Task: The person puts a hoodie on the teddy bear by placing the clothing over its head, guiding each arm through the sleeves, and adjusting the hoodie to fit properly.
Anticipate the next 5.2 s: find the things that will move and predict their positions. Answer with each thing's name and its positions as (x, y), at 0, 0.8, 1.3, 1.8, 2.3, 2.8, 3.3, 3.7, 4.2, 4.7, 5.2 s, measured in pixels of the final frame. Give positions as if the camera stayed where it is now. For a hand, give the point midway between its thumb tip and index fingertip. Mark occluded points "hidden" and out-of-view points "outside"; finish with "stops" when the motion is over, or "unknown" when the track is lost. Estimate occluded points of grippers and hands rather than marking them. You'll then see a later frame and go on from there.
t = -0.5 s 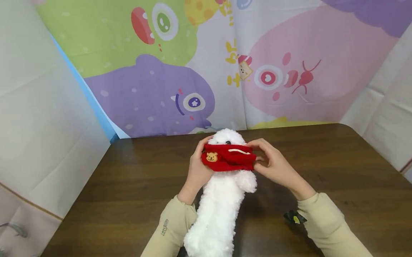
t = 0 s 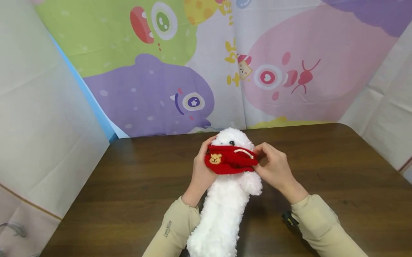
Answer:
white teddy bear: (226, 191) (226, 189) (233, 194) (238, 196) (246, 195) (242, 195) stops
small red hoodie with bear patch: (230, 159) (229, 158) (242, 168) (248, 174) (247, 174) (240, 174) (241, 178) stops
left hand: (220, 148) (218, 146) (227, 158) (225, 165) (222, 152) (219, 148) (222, 148) (219, 150) (219, 154) (222, 154) (223, 163)
right hand: (249, 155) (245, 152) (254, 153) (263, 148) (258, 148) (250, 154) (245, 154) (240, 156) (241, 153) stops

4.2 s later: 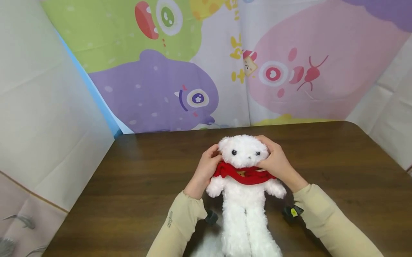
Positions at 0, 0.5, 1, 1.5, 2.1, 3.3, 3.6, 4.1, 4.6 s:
white teddy bear: (245, 194) (245, 195) (244, 194) (241, 191) (242, 190) (239, 186) (237, 183) (239, 182) (236, 175)
small red hoodie with bear patch: (245, 175) (246, 177) (244, 176) (243, 172) (245, 170) (237, 164) (236, 163) (239, 161) (236, 155)
left hand: (223, 150) (226, 151) (226, 160) (223, 154) (223, 159) (219, 161) (217, 161) (220, 160) (217, 151)
right hand: (245, 150) (246, 149) (245, 148) (244, 147) (247, 150) (244, 169) (248, 169) (245, 174) (242, 165)

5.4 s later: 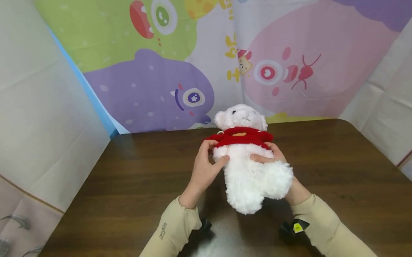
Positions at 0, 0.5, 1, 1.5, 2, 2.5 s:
white teddy bear: (245, 157) (242, 155) (241, 155) (228, 152) (227, 150) (224, 149)
small red hoodie with bear patch: (241, 138) (241, 138) (241, 137) (225, 134) (223, 133) (221, 136)
left hand: (220, 149) (217, 148) (222, 148) (218, 144) (208, 139) (205, 142)
right hand: (250, 148) (250, 148) (251, 149) (245, 147) (243, 152) (244, 156)

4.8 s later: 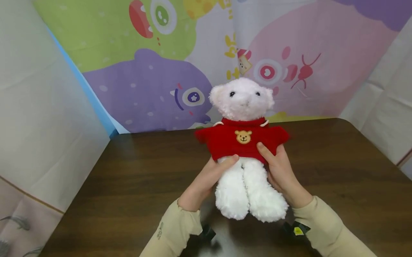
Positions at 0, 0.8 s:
right hand: (257, 137) (246, 149)

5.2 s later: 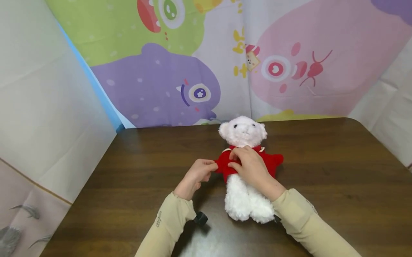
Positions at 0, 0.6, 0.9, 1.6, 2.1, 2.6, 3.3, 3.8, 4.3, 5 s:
left hand: (218, 165) (220, 167) (216, 163) (208, 158) (215, 156) (213, 155) (221, 157) stops
right hand: (228, 160) (227, 162) (229, 161) (236, 159) (225, 171) (231, 173) (241, 178) unknown

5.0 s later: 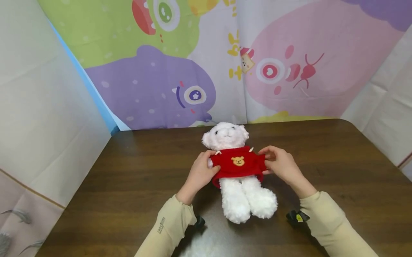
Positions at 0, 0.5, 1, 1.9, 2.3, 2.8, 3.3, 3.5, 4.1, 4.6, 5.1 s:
white teddy bear: (238, 171) (237, 170) (236, 173) (230, 176) (233, 178) (236, 181) (238, 182) (238, 182) (240, 183) (240, 184) (246, 182)
small red hoodie with bear patch: (238, 163) (238, 163) (234, 165) (226, 170) (230, 170) (233, 173) (235, 174) (235, 174) (237, 176) (239, 174) (245, 172)
left hand: (216, 158) (222, 156) (247, 156) (245, 160) (251, 158) (254, 159) (251, 161) (254, 160) (252, 161) (254, 162) (225, 159)
right hand: (257, 156) (256, 157) (254, 161) (250, 165) (254, 160) (256, 158) (260, 157) (258, 158) (255, 158) (261, 159) (264, 160)

